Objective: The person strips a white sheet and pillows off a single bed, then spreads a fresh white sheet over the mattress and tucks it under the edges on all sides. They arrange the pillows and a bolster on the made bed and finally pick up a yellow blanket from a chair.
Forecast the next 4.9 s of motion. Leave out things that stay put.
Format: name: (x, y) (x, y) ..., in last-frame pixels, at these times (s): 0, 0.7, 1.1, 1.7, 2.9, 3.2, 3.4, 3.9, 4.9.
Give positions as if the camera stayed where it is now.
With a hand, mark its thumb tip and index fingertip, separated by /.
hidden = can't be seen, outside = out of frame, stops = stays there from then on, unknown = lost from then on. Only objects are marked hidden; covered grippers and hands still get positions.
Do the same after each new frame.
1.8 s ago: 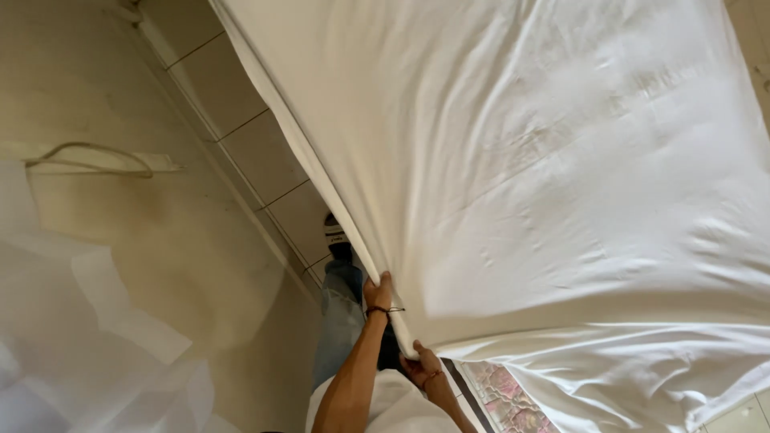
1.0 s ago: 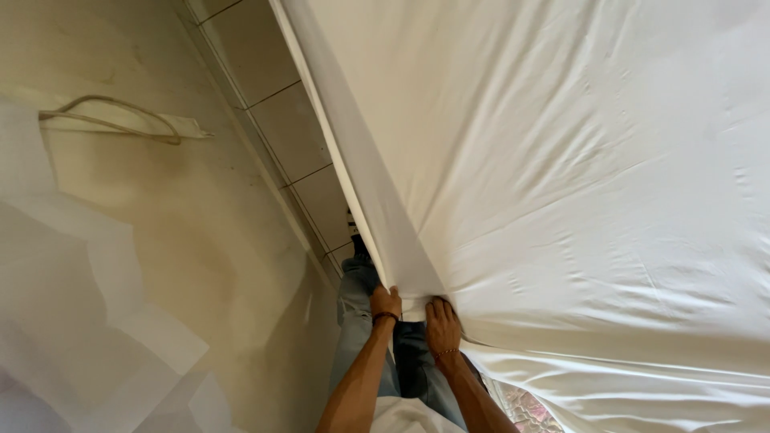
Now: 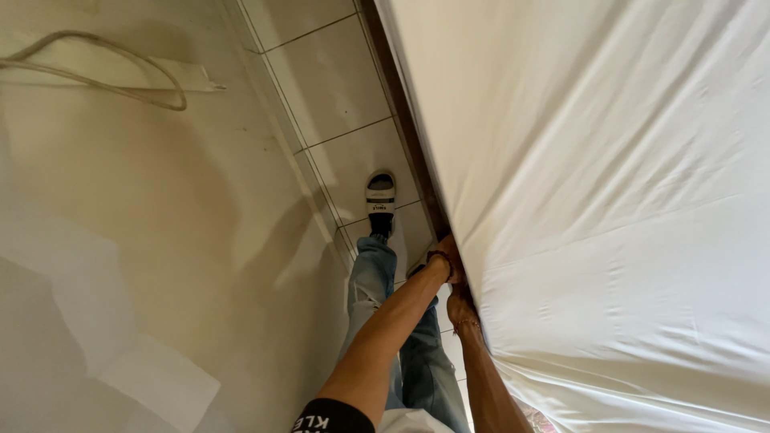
white bed sheet: (602, 204) (642, 136) (661, 97) (634, 26) (618, 40) (625, 70) (648, 81) (624, 124) (665, 137)
left hand: (462, 270)/(463, 259) (447, 174)/(452, 166) (428, 165)/(435, 154) outside outside outside outside outside (483, 214)/(476, 210)
right hand: (447, 300)/(469, 287) (427, 232)/(441, 213) (377, 81)/(401, 62) outside outside outside outside (392, 140)/(378, 134) (465, 280)/(459, 270)

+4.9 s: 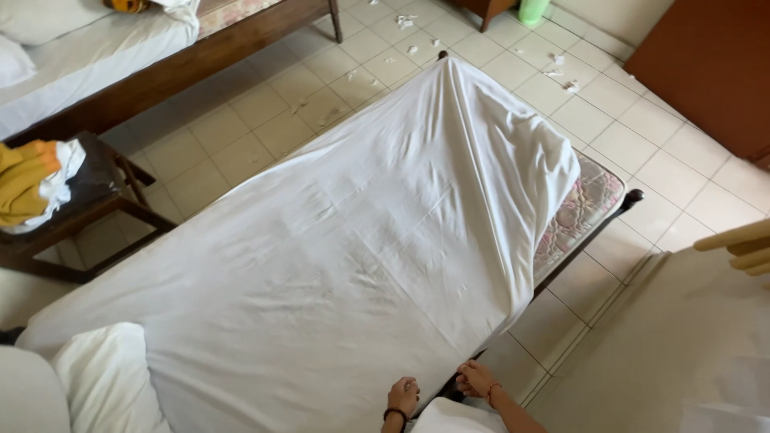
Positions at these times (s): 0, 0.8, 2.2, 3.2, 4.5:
white bed sheet: (343, 271) (343, 271) (404, 211) (443, 186) (501, 167)
left hand: (416, 379)/(417, 378) (544, 321)/(541, 320) (517, 191)/(516, 199) (577, 178)/(571, 179) (631, 194)/(622, 214)
right hand: (462, 363)/(458, 369) (562, 303)/(556, 306) (616, 175)/(612, 181) (548, 182)/(542, 190) (623, 174)/(609, 169)

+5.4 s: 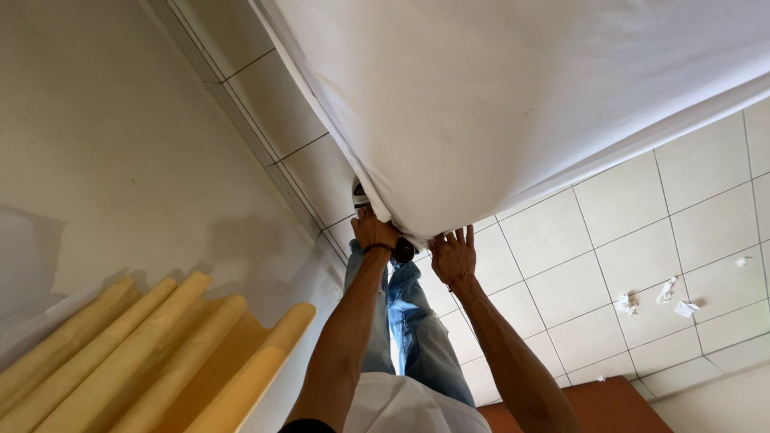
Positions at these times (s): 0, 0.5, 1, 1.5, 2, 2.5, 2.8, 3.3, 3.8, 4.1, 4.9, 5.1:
white bed sheet: (493, 84) (479, 97) (482, 101) (473, 100) (476, 80) (479, 74) (481, 74) (462, 64) (469, 56) (459, 30) outside outside
left hand: (392, 220)/(386, 212) (395, 236)/(386, 221) (413, 250)/(412, 233) (418, 243)/(412, 243) (418, 235)/(417, 230) (415, 254)/(413, 239) (420, 250)/(416, 242) (435, 261)/(436, 227) (470, 212)/(457, 202) (507, 204)/(507, 176) (560, 180)/(553, 154) (575, 165)/(573, 148)
right hand: (432, 242)/(438, 230) (433, 235)/(441, 214) (433, 260)/(423, 234) (425, 252)/(424, 238) (430, 253)/(425, 230) (424, 253)/(424, 239) (446, 261)/(437, 230) (447, 231)/(449, 215) (536, 198)/(540, 169) (527, 176)/(527, 168) (597, 131)/(598, 117) (607, 134)/(604, 130)

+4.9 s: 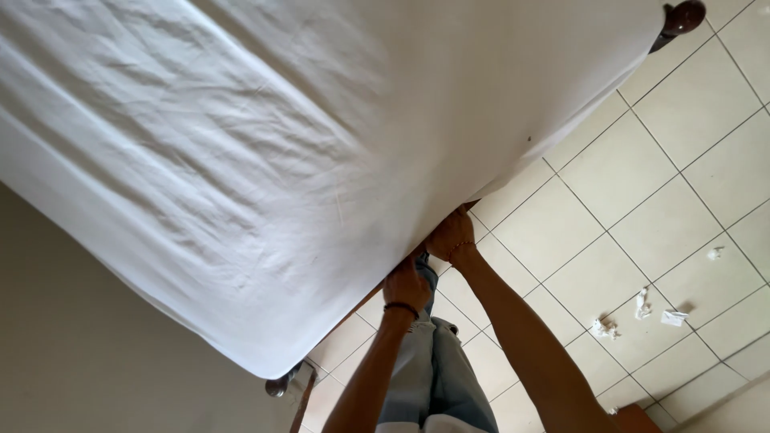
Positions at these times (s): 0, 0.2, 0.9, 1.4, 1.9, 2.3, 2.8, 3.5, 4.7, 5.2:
white bed sheet: (295, 138) (298, 128) (314, 110) (330, 83) (315, 78) (321, 72) (306, 85) (298, 92) (190, 17) (190, 17)
left hand: (420, 278)/(411, 251) (435, 256)/(434, 237) (503, 219)/(494, 202) (536, 192)/(520, 172) (564, 148)/(545, 139) (564, 141)/(546, 135) (569, 144)/(553, 139) (573, 161)/(560, 161) (580, 182)/(546, 164) unknown
right hand: (427, 232)/(430, 215) (438, 232)/(443, 224) (506, 184)/(511, 183) (553, 134)/(557, 135) (616, 104)/(621, 101) (641, 68)/(648, 50) (624, 90)/(628, 94) (628, 83)/(628, 80) (646, 89)/(641, 72) unknown

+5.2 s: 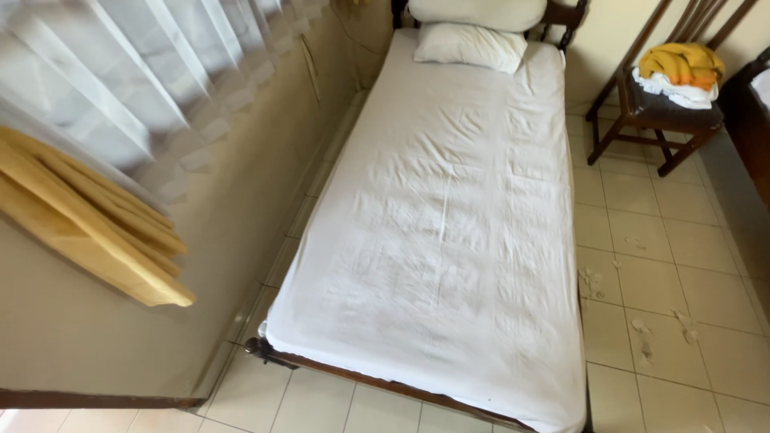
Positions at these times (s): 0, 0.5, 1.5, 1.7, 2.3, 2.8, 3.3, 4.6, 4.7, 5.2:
white bed sheet: (445, 204) (445, 204) (445, 204) (410, 253) (402, 291) (400, 296) (409, 308) (402, 329) (403, 327) (402, 322)

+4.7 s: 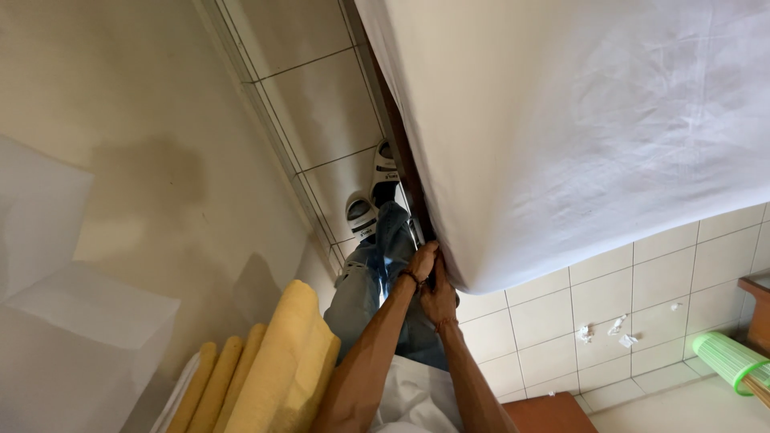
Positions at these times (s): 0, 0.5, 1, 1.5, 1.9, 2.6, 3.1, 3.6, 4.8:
white bed sheet: (571, 126) (570, 119) (585, 65) outside outside outside outside outside outside
left hand: (436, 240)/(446, 243) (423, 190)/(426, 195) (408, 129)/(427, 125) (388, 110)/(399, 116) outside outside outside outside outside
right hand: (423, 283)/(439, 251) (423, 274)/(445, 237) (420, 252)/(429, 213) outside (377, 103)/(400, 92) outside outside outside outside

